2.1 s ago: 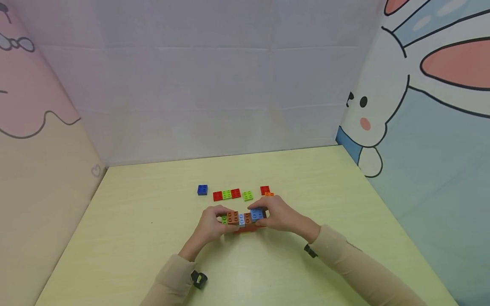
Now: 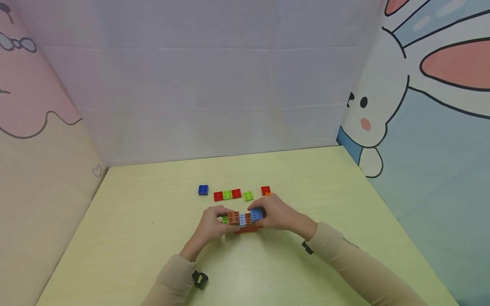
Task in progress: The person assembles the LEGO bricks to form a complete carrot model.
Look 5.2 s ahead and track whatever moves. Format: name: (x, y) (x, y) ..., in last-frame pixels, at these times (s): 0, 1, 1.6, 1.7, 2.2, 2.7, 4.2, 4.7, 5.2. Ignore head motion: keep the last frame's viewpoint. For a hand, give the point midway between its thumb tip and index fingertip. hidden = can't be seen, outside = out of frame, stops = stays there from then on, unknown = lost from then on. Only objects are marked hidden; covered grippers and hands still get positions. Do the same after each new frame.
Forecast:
pale blue LEGO brick: hidden hidden hidden hidden hidden hidden (277, 207) (277, 204) (267, 198)
right hand: (251, 219) (250, 221) (249, 219) (249, 219) (249, 219) (251, 219) (271, 211) (271, 207) (261, 201)

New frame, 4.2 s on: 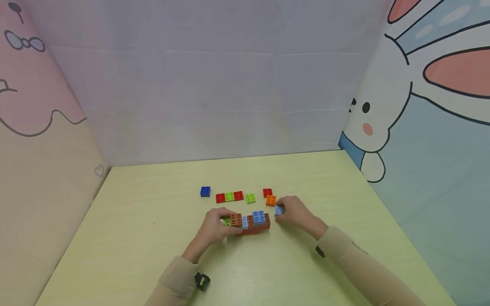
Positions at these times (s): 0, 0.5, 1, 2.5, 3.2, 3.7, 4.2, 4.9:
pale blue LEGO brick: (279, 210) (279, 206) (270, 200) (248, 215) stops
right hand: (274, 213) (274, 209) (264, 203) (242, 219) (243, 221) stops

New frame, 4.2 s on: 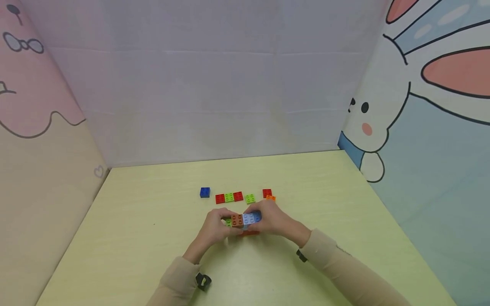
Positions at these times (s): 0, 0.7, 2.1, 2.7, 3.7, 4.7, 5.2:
dark blue LEGO brick: (204, 192) (204, 192) (205, 192) (205, 193) (204, 193) (225, 197) (236, 206)
left hand: (241, 224) (241, 224) (206, 190) (207, 193) (206, 192) (229, 197) (241, 207)

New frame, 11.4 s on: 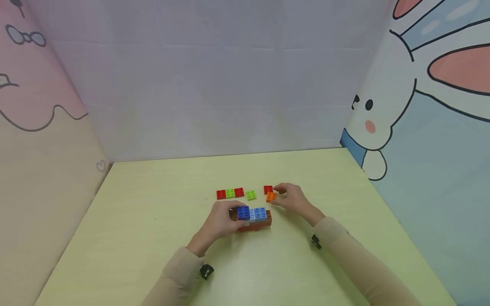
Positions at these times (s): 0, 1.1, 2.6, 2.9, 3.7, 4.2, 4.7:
orange LEGO brick: (271, 197) (272, 198) (257, 211) stops
right hand: (271, 196) (269, 200) (253, 214) stops

